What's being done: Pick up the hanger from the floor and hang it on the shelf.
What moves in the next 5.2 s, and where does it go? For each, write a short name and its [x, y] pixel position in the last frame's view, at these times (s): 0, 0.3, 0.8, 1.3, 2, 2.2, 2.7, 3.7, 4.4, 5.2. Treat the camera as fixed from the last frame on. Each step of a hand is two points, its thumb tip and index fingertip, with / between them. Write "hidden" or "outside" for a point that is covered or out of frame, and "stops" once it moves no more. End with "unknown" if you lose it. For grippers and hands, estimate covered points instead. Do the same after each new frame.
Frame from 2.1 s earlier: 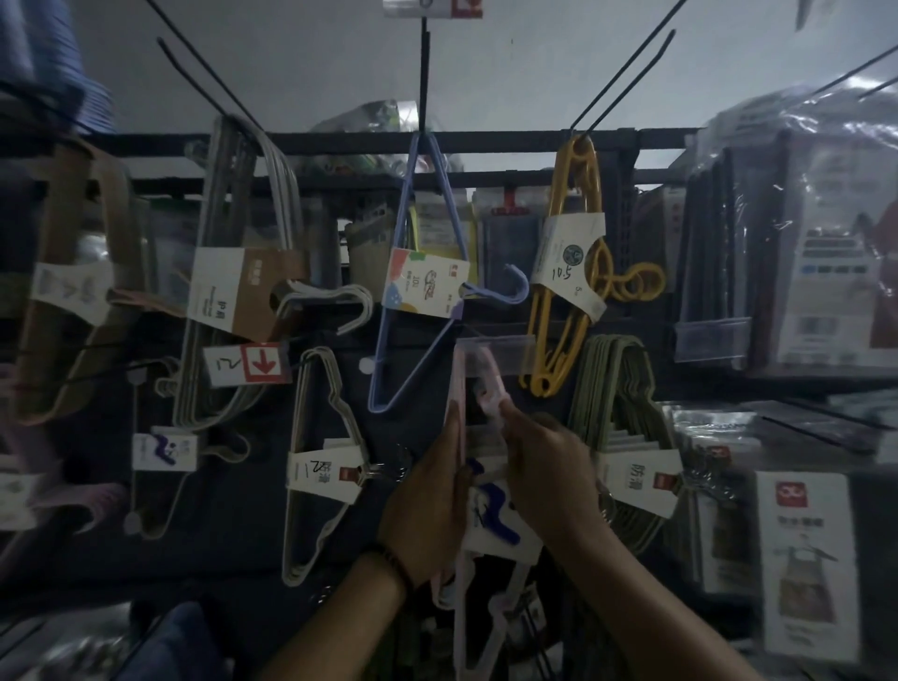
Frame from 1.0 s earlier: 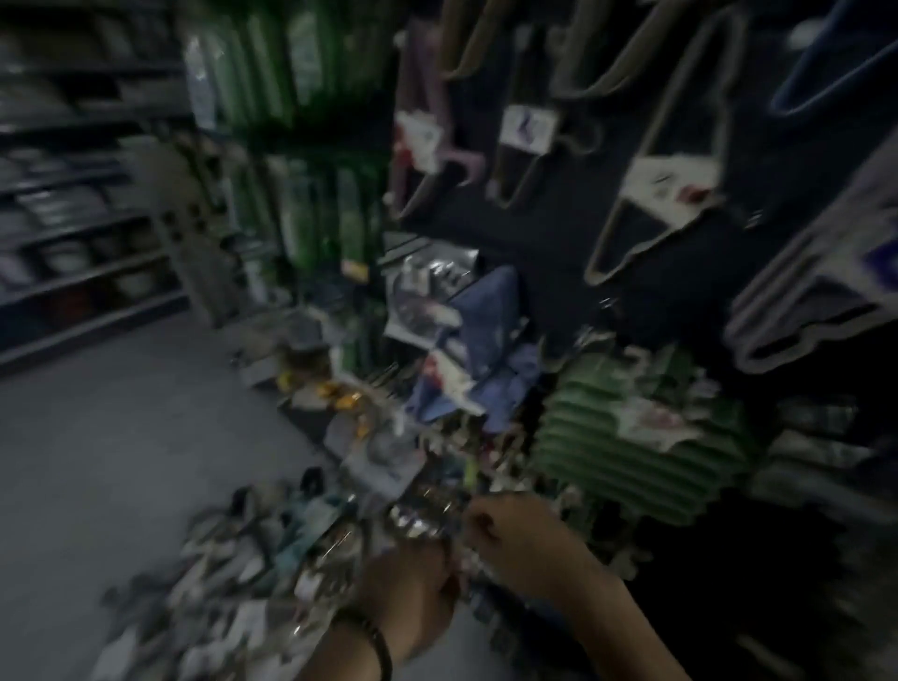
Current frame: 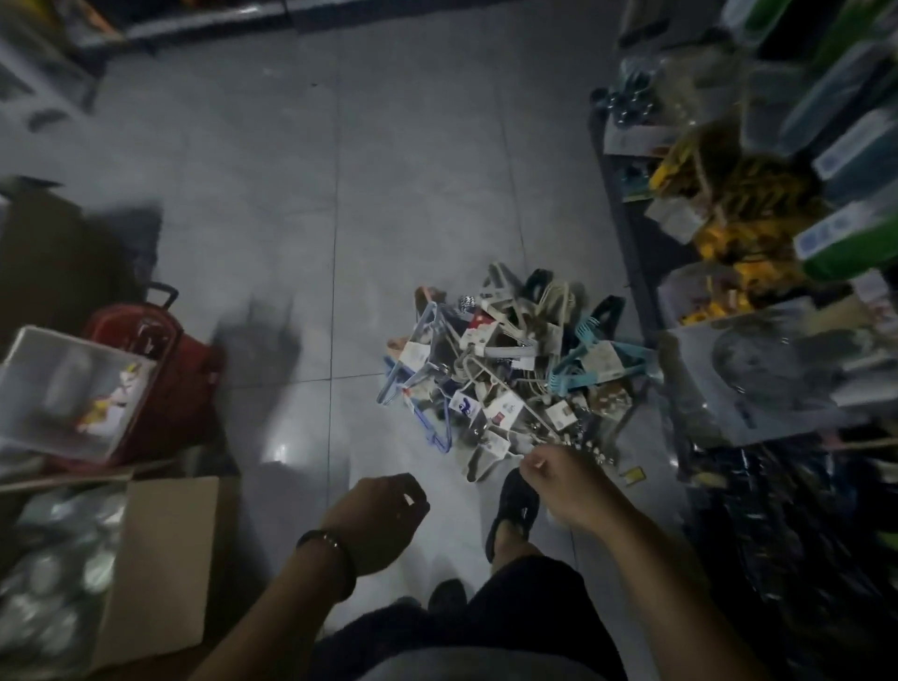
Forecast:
beige hanger bundle: [501, 404] [501, 404] [494, 401] [506, 400] [467, 371] [471, 364] [452, 362] [505, 253] [896, 185] hidden
pink and blue hanger bundle: [414, 354] [414, 354] [414, 354] [416, 349] [411, 352] [406, 339] [417, 357] hidden [869, 33] hidden
left hand: [423, 500]/[428, 503] [454, 415]/[455, 420] [452, 403]/[447, 394] [424, 388]/[418, 378] [423, 374]/[416, 377] [413, 352]/[402, 364] [429, 356]/[442, 370] [482, 260]/[479, 233] outside/[847, 92] unknown
right hand: [523, 466]/[522, 469] [518, 388]/[523, 399] [498, 397]/[511, 388] [510, 376]/[514, 385] [482, 346]/[482, 361] [487, 340]/[479, 355] [470, 341]/[472, 357] [509, 264]/[531, 222] outside unknown

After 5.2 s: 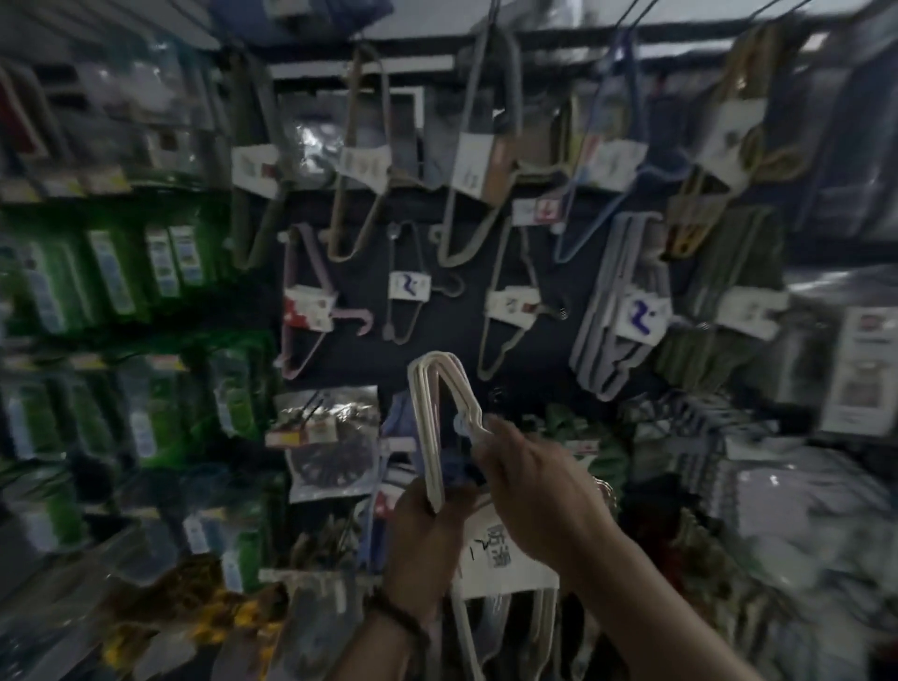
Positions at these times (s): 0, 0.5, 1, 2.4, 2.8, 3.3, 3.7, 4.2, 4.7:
beige hanger bundle: [494, 548] [622, 437] [578, 382] [548, 322] [547, 339] [529, 321] [516, 310] [510, 308] [510, 308]
pink and blue hanger bundle: [371, 518] [576, 444] [474, 362] [512, 328] [506, 339] [492, 349] [484, 353] [535, 358] [636, 348]
left hand: [477, 477]/[477, 489] [577, 378]/[580, 399] [469, 308]/[485, 298] [513, 278]/[526, 284] [506, 289]/[518, 300] [497, 299]/[506, 289] [478, 306]/[490, 294] [525, 307]/[533, 323] [634, 296]/[631, 295]
right hand: [478, 440]/[486, 412] [646, 345]/[643, 352] [580, 297]/[579, 308] [561, 256]/[557, 248] [558, 264]/[552, 275] [539, 263]/[540, 277] [536, 271]/[534, 274] [555, 313]/[564, 329] [647, 309]/[651, 322]

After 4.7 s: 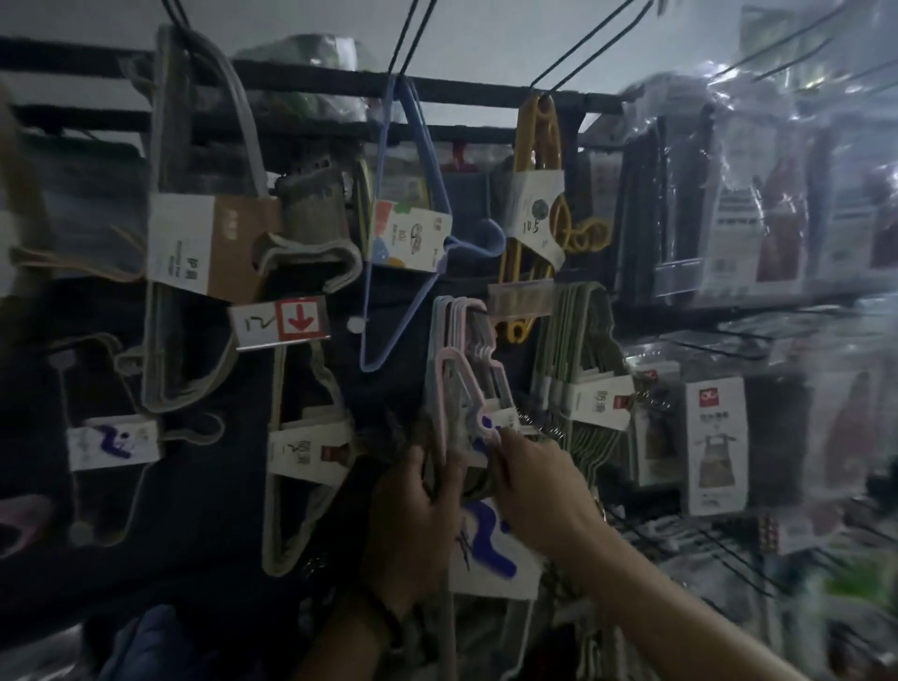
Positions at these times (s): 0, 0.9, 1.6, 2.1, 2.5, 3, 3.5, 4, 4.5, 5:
pink and blue hanger bundle: [485, 531] [516, 450] [501, 438] [511, 443] hidden hidden hidden hidden hidden hidden
left hand: [465, 448]/[462, 440] [516, 446]/[494, 386] [501, 447]/[488, 393] outside unknown
right hand: [489, 450]/[499, 468] [524, 400]/[521, 383] [506, 401]/[518, 381] outside unknown

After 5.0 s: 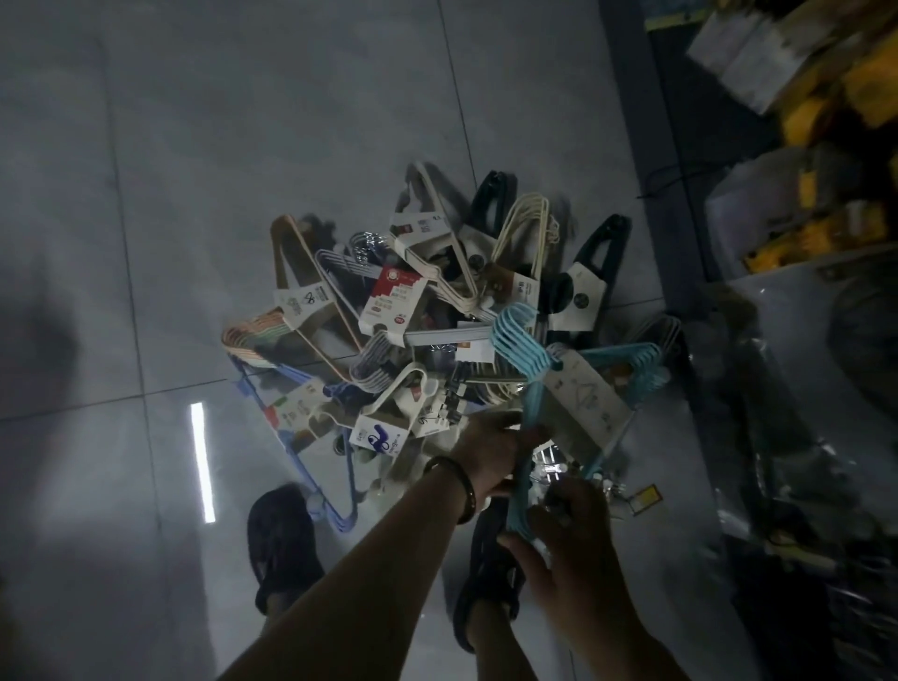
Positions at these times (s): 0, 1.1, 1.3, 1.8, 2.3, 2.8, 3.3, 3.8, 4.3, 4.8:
teal hanger bundle: [582, 400] [390, 333] [332, 321] [272, 351] [281, 387] [303, 403] [223, 355] [223, 355] [204, 424] outside
gray hanger bundle with red label: [394, 303] [419, 285] [412, 312] [415, 339] [394, 310] [386, 356] [335, 419] [326, 394] [323, 385] [311, 319]
left hand: [549, 429]/[544, 418] [364, 394]/[371, 380] [318, 386]/[319, 368] [274, 420]/[278, 400] [279, 461]/[283, 440] [291, 459]/[272, 455] [300, 448]/[297, 425] [291, 425]/[272, 443] [284, 429]/[294, 436] [167, 400]/[111, 345]
right hand: [502, 554]/[522, 528] [458, 339]/[461, 335] [423, 347]/[420, 309] [409, 358]/[424, 351] [362, 356]/[396, 343] [354, 419]/[373, 407] [293, 386]/[277, 359] [319, 419]/[331, 443] [298, 430]/[321, 432] [271, 338]/[349, 232]

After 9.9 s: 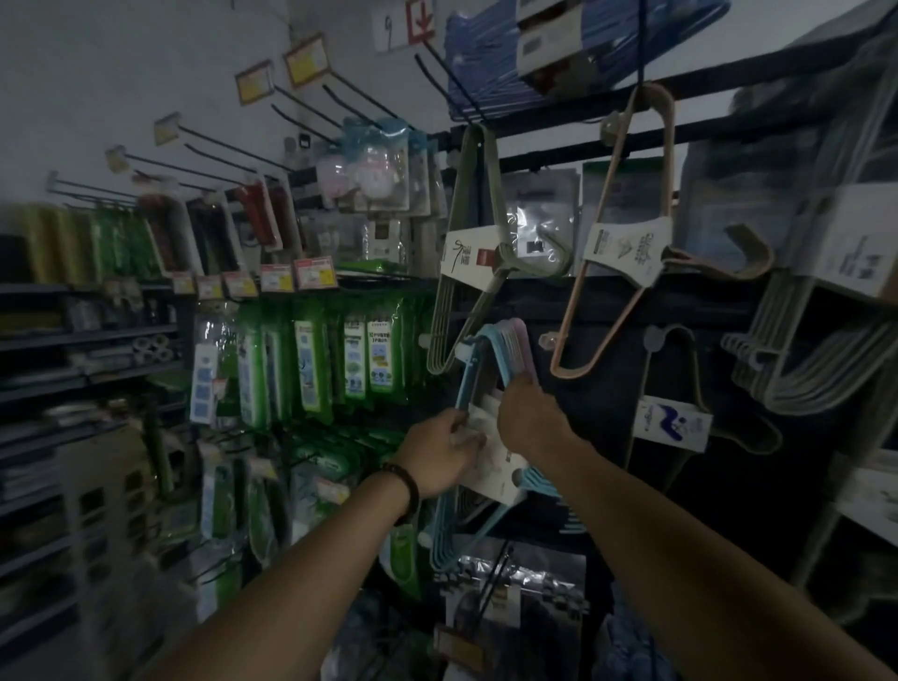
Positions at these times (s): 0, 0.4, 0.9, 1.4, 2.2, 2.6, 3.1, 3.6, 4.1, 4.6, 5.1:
left hand: [484, 433]/[468, 411] [440, 489]/[435, 496] outside unknown
right hand: [512, 404]/[528, 382] [482, 435]/[512, 420] outside outside outside outside outside outside outside outside outside

